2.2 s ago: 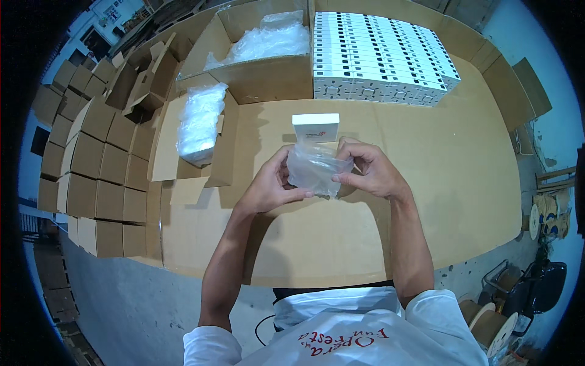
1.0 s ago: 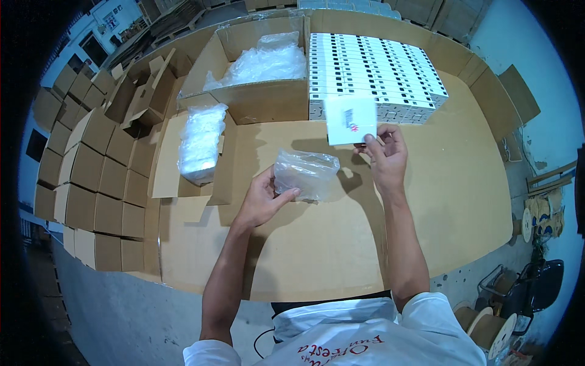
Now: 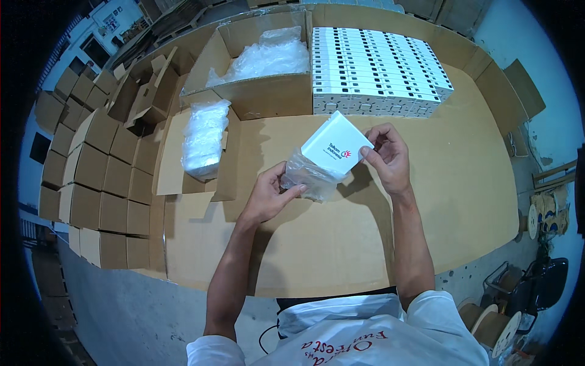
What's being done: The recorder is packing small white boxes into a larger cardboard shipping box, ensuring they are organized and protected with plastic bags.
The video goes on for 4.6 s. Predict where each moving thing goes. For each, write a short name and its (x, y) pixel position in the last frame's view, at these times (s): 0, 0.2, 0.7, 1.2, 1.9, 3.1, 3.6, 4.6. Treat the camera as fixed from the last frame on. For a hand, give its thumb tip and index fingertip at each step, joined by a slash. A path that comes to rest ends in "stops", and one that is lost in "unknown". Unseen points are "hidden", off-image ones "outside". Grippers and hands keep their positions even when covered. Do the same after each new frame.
small white box with logo: (336, 145) (339, 150) (324, 159) (302, 162) (303, 169) (310, 172) (308, 170) (308, 190)
clear plastic bag: (309, 177) (315, 177) (315, 181) (302, 178) (303, 176) (310, 170) (309, 167) (308, 197)
left hand: (304, 187)/(303, 168) (305, 188)/(305, 170) (310, 188)/(309, 166) (293, 169)/(295, 159) (271, 159)/(286, 149) (276, 168)/(272, 150) (293, 168)/(290, 148) (295, 209)/(302, 200)
right hand: (361, 151)/(369, 140) (364, 151)/(371, 140) (346, 157)/(352, 148) (325, 168)/(327, 159) (326, 167)/(329, 162) (344, 168)/(346, 164) (331, 168)/(333, 154) (330, 209)/(320, 203)

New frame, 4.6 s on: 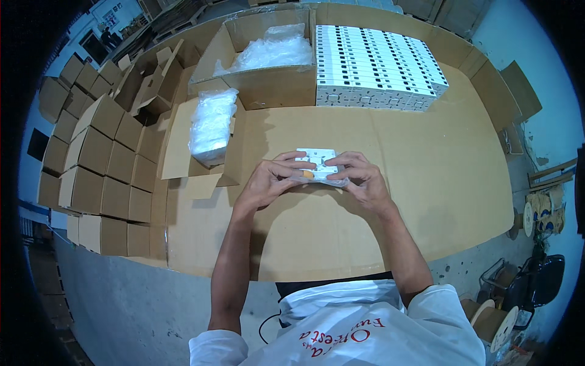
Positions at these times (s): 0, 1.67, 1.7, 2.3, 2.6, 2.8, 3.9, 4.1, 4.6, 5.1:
small white box with logo: (317, 165) (319, 165) (321, 165) (329, 150) (261, 123) (221, 130) (215, 163) (211, 163) (207, 154) (207, 154)
clear plastic bag: (317, 171) (320, 166) (321, 167) (329, 150) (261, 122) (222, 129) (215, 162) (211, 162) (207, 152) (207, 152)
left hand: (305, 183)/(312, 174) (293, 152)/(299, 143) (297, 155)/(301, 146) (290, 183)/(283, 157) (282, 184)/(277, 168) (279, 187)/(275, 174) (285, 188)/(280, 167) (284, 184)/(279, 166) (290, 175)/(287, 155) (326, 144)/(325, 130)
right hand: (338, 183)/(329, 176) (324, 162)/(322, 149) (326, 162)/(324, 149) (314, 157)/(315, 149) (236, 140)/(236, 129) (196, 152)/(195, 141) (200, 172)/(194, 163) (199, 173)/(189, 164) (203, 179)/(201, 162) (370, 68)/(371, 49)

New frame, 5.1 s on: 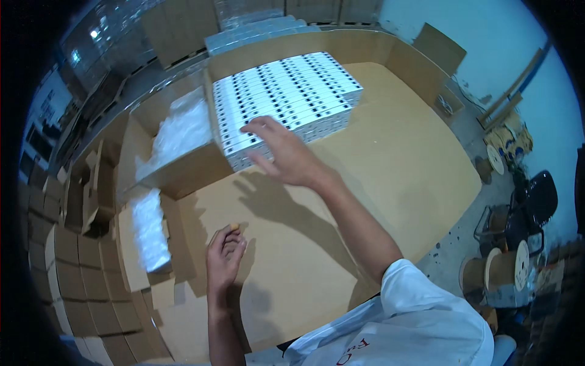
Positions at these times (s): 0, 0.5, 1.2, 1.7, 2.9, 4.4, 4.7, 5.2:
small white box with logo: (353, 96) (358, 87) (368, 110) (303, 190) (248, 206) (257, 196) (252, 203) (252, 203)
clear plastic bag: hidden hidden hidden hidden hidden hidden (180, 116) (149, 109)
left hand: (245, 244)/(240, 228) (253, 228)/(247, 213) (252, 232)/(247, 218) (240, 253)/(233, 236) (235, 222)/(213, 204) (185, 122)/(175, 117) (170, 116)/(162, 110) (130, 143)/(127, 134)
right hand: (250, 156)/(244, 131) (367, 92)/(361, 78) (376, 115)/(373, 104) (311, 191)/(305, 175) (264, 209)/(267, 196) (265, 191)/(268, 163) (261, 195)/(263, 167) (275, 208)/(280, 173)

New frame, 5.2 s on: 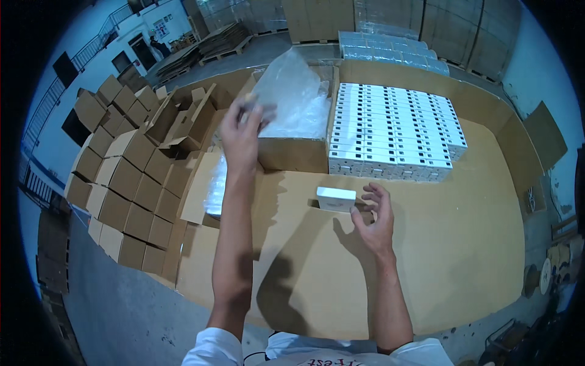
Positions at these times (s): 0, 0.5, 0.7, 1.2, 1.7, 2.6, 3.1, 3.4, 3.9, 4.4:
small white box with logo: (335, 199) (335, 199) (335, 199) (335, 199) (335, 199) (335, 199) (335, 199) (335, 199) (329, 203) (348, 191)
clear plastic bag: (285, 87) (337, 208) (334, 211) (328, 216) (322, 238) (315, 273) (315, 258) (306, 239) stops
left hand: (260, 107)/(258, 97) (302, 223)/(300, 206) (300, 225)/(297, 208) (299, 224)/(286, 203) (313, 235)/(310, 229) (301, 246)/(301, 246) (302, 253)/(299, 223) (305, 255)/(304, 220) (300, 248)/(298, 219) (301, 248)/(301, 226)
right hand: (352, 211)/(369, 186) (364, 214)/(374, 195) (368, 213)/(373, 207) (362, 213)/(364, 210) (343, 226)/(344, 224) (329, 251)/(329, 247) (332, 245)/(335, 245) (329, 244)/(327, 239) (335, 221)/(333, 205) (350, 218)/(359, 210)

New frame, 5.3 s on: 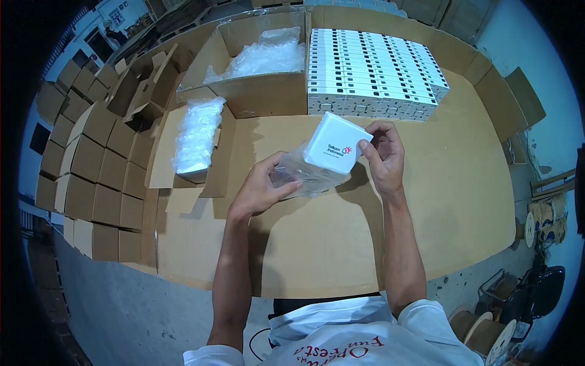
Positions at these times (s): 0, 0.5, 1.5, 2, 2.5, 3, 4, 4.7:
small white box with logo: (336, 144) (321, 150) (315, 153) (311, 157) (313, 162) (317, 166) (311, 161) (314, 175)
clear plastic bag: (306, 173) (306, 178) (316, 168) (314, 152) (315, 161) (317, 171) (309, 158) (310, 177)
left hand: (300, 185)/(297, 162) (308, 179)/(306, 159) (288, 144)/(299, 134) (280, 143)/(290, 126) (301, 160)/(303, 148) (295, 170)/(303, 159) (284, 149)/(293, 153) (304, 182)/(299, 169)
right hand: (360, 143)/(367, 131) (342, 147)/(351, 138) (334, 152)/(340, 150) (340, 147)/(344, 145) (327, 161)/(322, 152) (333, 173)/(324, 167) (332, 163)/(318, 153) (320, 179)/(321, 168)

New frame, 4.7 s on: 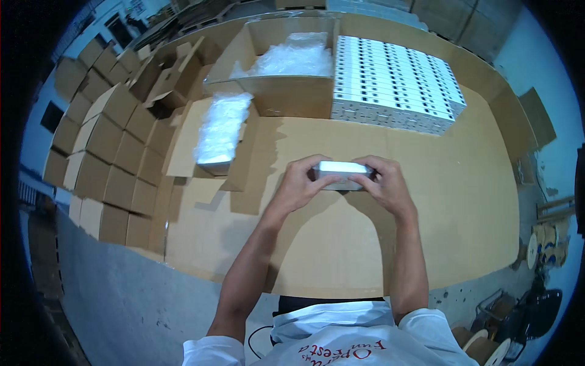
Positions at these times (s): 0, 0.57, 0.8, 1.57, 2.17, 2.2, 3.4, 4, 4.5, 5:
small white box with logo: (342, 175) (280, 145) (225, 151) (216, 173) (216, 176) (217, 176) (218, 183) (217, 168) stops
clear plastic bag: (342, 175) (280, 144) (225, 150) (215, 172) (216, 174) (216, 174) (219, 181) (217, 167) stops
left hand: (336, 179)/(331, 166) (311, 195)/(308, 175) (307, 196)/(303, 174) (298, 207)/(296, 188) (298, 199)/(295, 181) (298, 199)/(295, 182) (306, 194)/(303, 174) (310, 188)/(308, 171) (321, 176)/(320, 160) (355, 152)/(357, 140)
right hand: (352, 177)/(353, 167) (265, 166)/(267, 157) (207, 172)/(207, 162) (195, 185)/(195, 177) (200, 189)/(191, 182) (199, 189)/(190, 183) (201, 187)/(199, 181) (205, 188)/(212, 185) (208, 175)/(206, 160) (398, 91)/(400, 77)

